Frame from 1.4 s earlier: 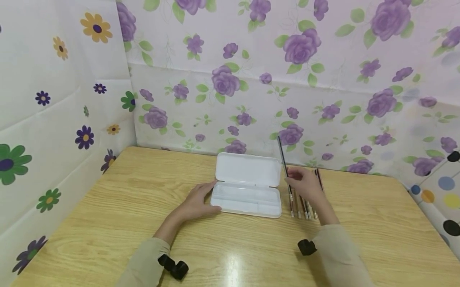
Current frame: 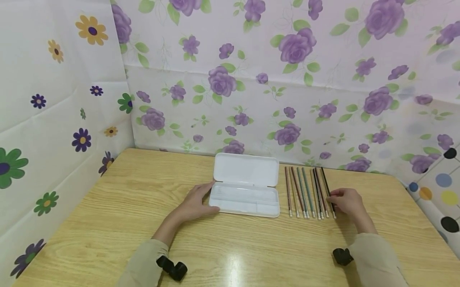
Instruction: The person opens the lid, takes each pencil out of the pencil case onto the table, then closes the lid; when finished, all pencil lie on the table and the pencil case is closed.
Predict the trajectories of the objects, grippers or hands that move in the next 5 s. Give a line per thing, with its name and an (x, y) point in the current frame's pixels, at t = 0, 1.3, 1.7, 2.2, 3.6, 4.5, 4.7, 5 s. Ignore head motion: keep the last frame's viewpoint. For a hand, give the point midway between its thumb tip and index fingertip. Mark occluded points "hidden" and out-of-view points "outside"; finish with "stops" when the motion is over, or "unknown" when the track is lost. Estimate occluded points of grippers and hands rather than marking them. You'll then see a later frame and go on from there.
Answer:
right hand: (324, 195) (324, 192) (308, 180) (259, 187) (245, 195) stops

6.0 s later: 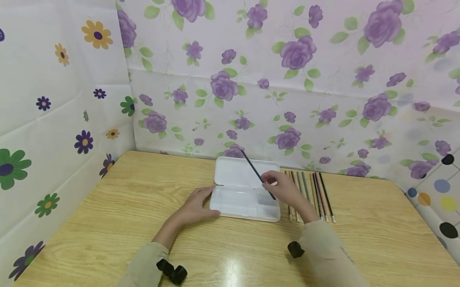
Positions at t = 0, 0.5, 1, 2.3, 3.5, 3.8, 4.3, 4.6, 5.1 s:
dark blue pencil: (259, 175) (280, 176) (304, 177) (335, 196) stops
right hand: (258, 181) (276, 177) (298, 175) (329, 195) (313, 178) (293, 173) (274, 163) (272, 161) (273, 166)

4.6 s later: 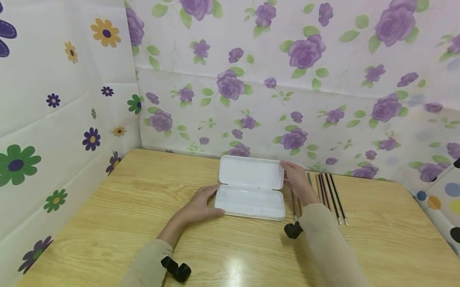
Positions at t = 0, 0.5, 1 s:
white hinged pencil case: (251, 188) (251, 191) (250, 199)
right hand: (277, 161) (278, 166) (266, 189)

